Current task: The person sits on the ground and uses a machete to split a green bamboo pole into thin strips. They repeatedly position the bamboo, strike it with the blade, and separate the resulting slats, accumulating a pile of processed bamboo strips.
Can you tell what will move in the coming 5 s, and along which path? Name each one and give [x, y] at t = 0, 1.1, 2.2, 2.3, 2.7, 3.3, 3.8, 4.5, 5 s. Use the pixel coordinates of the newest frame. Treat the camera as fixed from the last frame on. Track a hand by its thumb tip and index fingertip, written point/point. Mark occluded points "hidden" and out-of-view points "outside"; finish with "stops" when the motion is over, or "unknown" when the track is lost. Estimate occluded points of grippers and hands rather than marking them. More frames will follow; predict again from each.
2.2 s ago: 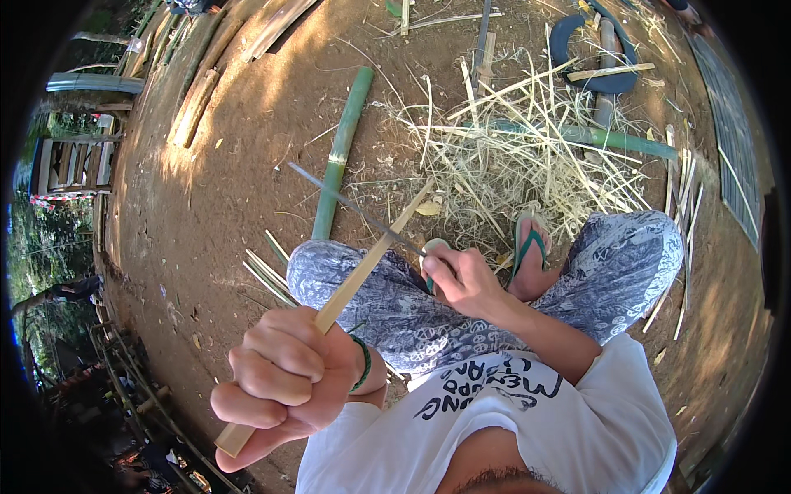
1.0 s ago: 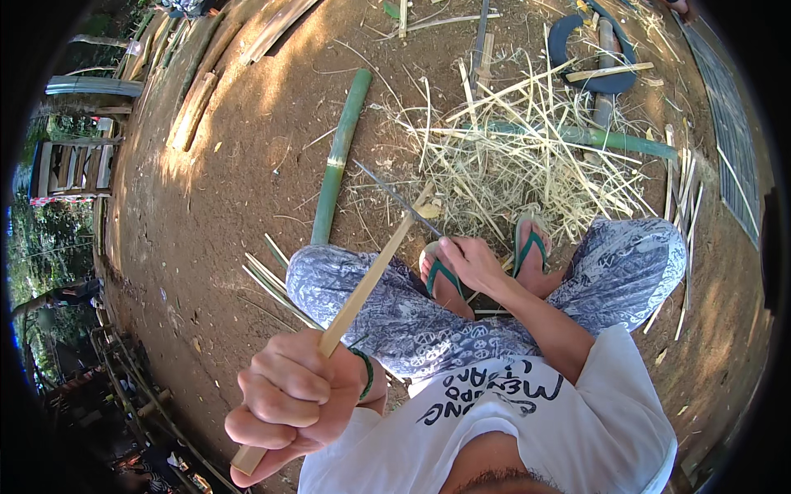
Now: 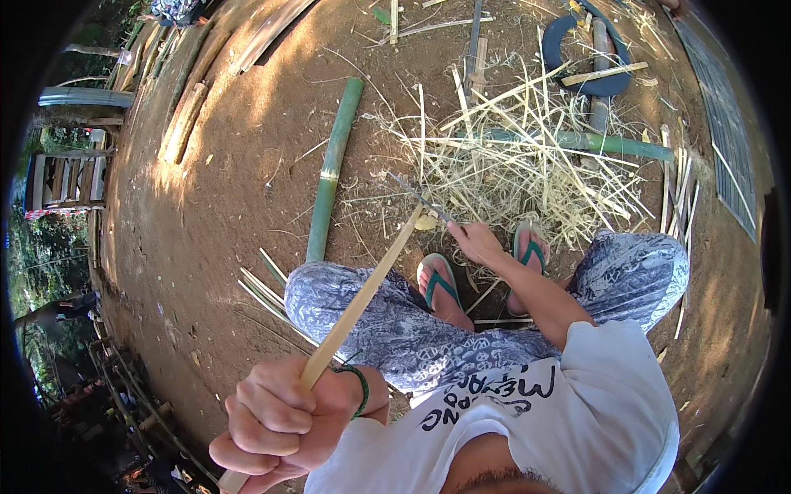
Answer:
machete with reddish handle: [434, 212] [444, 210] [443, 206] [439, 206] [434, 196] outside hidden [469, 197] [396, 377]
long pale bamboo strip: [368, 287] [348, 279] [330, 212] [314, 239] [199, 264] [410, 69] outside [401, 329] [489, 445]
left hand: outside/[271, 456] [161, 451]/[210, 399] [69, 315]/[150, 257] [78, 337]/[151, 283] unknown
right hand: [451, 226]/[459, 240] [458, 221]/[469, 238] [456, 222]/[466, 241] [459, 219]/[469, 242] [432, 207]/[437, 227] outside outside [487, 268]/[457, 271] [482, 429]/[472, 406]

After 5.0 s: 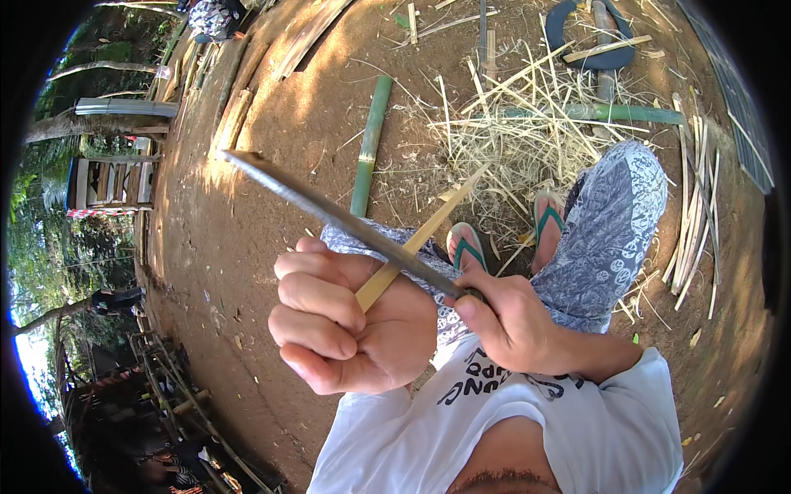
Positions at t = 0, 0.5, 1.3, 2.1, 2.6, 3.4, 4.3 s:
machete with reddish handle: [383, 247] [385, 266] [391, 275] [429, 238] [445, 231] [451, 215] [446, 216]
long pale bamboo strip: [420, 237] [439, 233] [452, 245] [454, 245] [456, 254] [449, 237] [439, 219]
left hand: [273, 354]/[344, 345] [302, 381]/[368, 367] [332, 399]/[397, 378] [341, 405]/[404, 378] [356, 409]/[414, 383] [343, 391]/[397, 380] [295, 368]/[357, 357]
right hand: [457, 301]/[457, 296] [459, 298]/[475, 299] [467, 322]/[482, 318] [483, 298]/[488, 301] [488, 284]/[496, 289] [491, 251]/[496, 268] [486, 233]/[491, 255]

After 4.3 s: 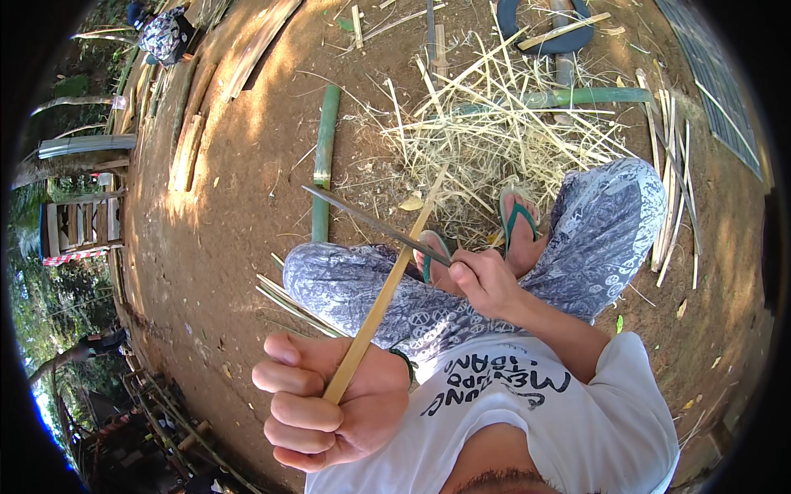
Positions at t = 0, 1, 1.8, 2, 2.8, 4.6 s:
machete with reddish handle: [408, 241] [386, 202] [418, 190] [415, 191] [426, 183] [377, 93]
long pale bamboo strip: [395, 274] [371, 215] [368, 223] [365, 221] [341, 252] [386, 115]
left hand: [271, 460]/[330, 438] [239, 379]/[305, 308] [251, 388]/[313, 320] [254, 388]/[318, 314] [237, 390]/[295, 334] [383, 142]/[386, 103]
right hand: [453, 255]/[462, 274] [437, 223]/[438, 246] [446, 221]/[446, 250] [445, 221]/[448, 248] [438, 203]/[436, 235] [425, 101]/[460, 61]

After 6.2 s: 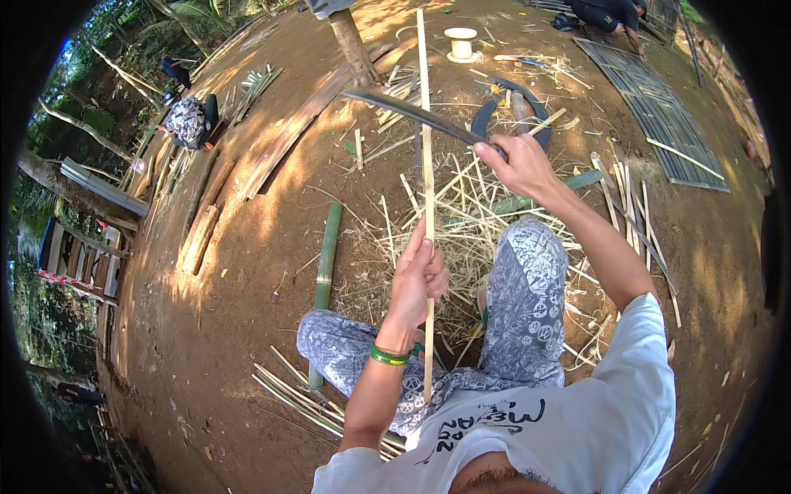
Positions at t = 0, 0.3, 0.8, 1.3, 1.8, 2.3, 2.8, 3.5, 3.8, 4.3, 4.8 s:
machete with reddish handle: [445, 127] [397, 240] [402, 244] [394, 223] [395, 243] [408, 165] [383, 250] [436, 121] [420, 155] [543, 69] [407, 232]
long pale bamboo strip: [429, 207] [423, 210] [390, 205] [395, 203] [386, 225] [382, 238] [397, 223] [405, 249] [400, 251] [371, 296] [388, 248]
left hand: [427, 243]/[427, 217] [412, 249]/[421, 227] [390, 253]/[386, 221] [396, 264]/[395, 232] [387, 271]/[397, 271] [382, 280]/[383, 253] [395, 257]/[408, 266] [402, 294]/[401, 262] [396, 287]/[399, 260] [368, 367]/[371, 343] [380, 285]/[391, 269]
right hand: [474, 149]/[497, 163] [430, 256]/[462, 224] [437, 238]/[468, 215] [431, 234]/[460, 215] [426, 245]/[448, 214] [448, 184]/[473, 191] [419, 259]/[457, 237] [466, 142]/[494, 155] [450, 172]/[479, 171] [546, 75]/[568, 101] [443, 246]/[469, 234]

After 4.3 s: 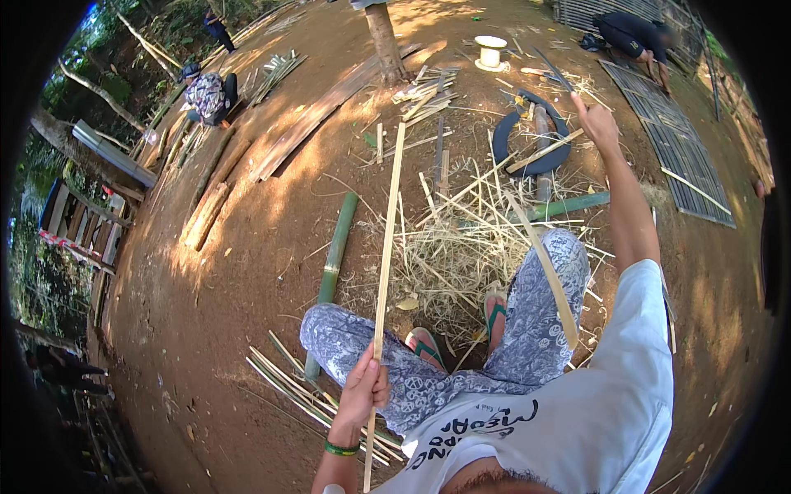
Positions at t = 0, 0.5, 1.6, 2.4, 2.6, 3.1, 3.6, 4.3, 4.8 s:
machete with reddish handle: [569, 86] [428, 229] [424, 233] [472, 134] [413, 281] [410, 235] [408, 222] [409, 257] [428, 171]
long pale bamboo strip: [383, 290] [408, 242] [412, 236] [403, 259] [417, 247] [419, 242] [412, 245] [407, 254] [409, 274]
left hand: [374, 362]/[379, 338] [397, 279]/[409, 264] [406, 282]/[405, 251] [397, 304]/[401, 280] [411, 282]/[419, 259] [416, 277]/[414, 246] [410, 279]/[414, 251] [405, 295]/[402, 267] [402, 331]/[402, 303]
right hand: [571, 93]/[589, 120] [463, 245]/[488, 237] [452, 246]/[487, 222] [503, 163]/[516, 179] [447, 284]/[480, 262] [443, 252]/[473, 235] [439, 237]/[471, 221] [438, 233]/[468, 218] [453, 185]/[481, 187]

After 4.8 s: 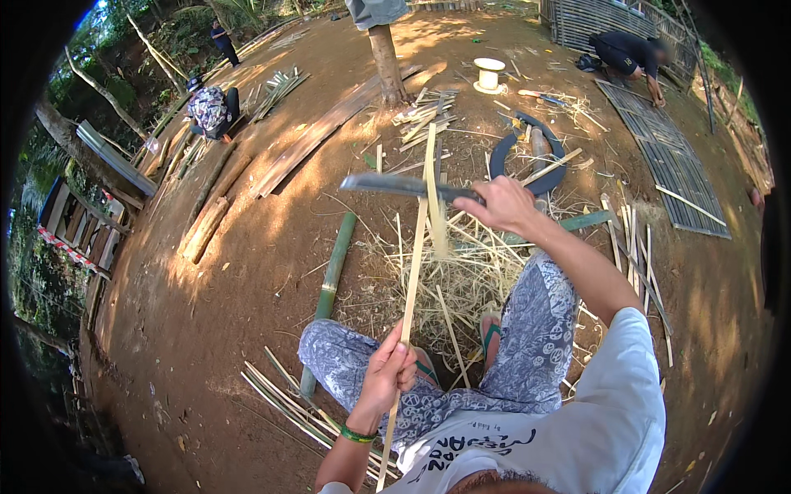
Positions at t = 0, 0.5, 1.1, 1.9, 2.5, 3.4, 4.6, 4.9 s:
machete with reddish handle: [433, 190] [493, 114] [399, 293] [401, 296] [413, 210] [403, 299] [404, 299] [404, 288]
long pale bamboo strip: [412, 290] [387, 305] [410, 248] [407, 242] [406, 251] [407, 254] [417, 259] [413, 263]
left hand: [403, 345]/[404, 318] [378, 353]/[383, 330] [402, 289]/[407, 263] [404, 298]/[397, 267] [401, 306]/[400, 273] [401, 306]/[405, 279] [409, 313]/[422, 314] [403, 311]/[416, 299]
right hand: [457, 205]/[484, 206] [504, 133]/[514, 159] [431, 301]/[460, 281] [433, 304]/[461, 271] [441, 234]/[472, 222] [436, 301]/[467, 278] [438, 306]/[467, 279] [435, 298]/[466, 271]

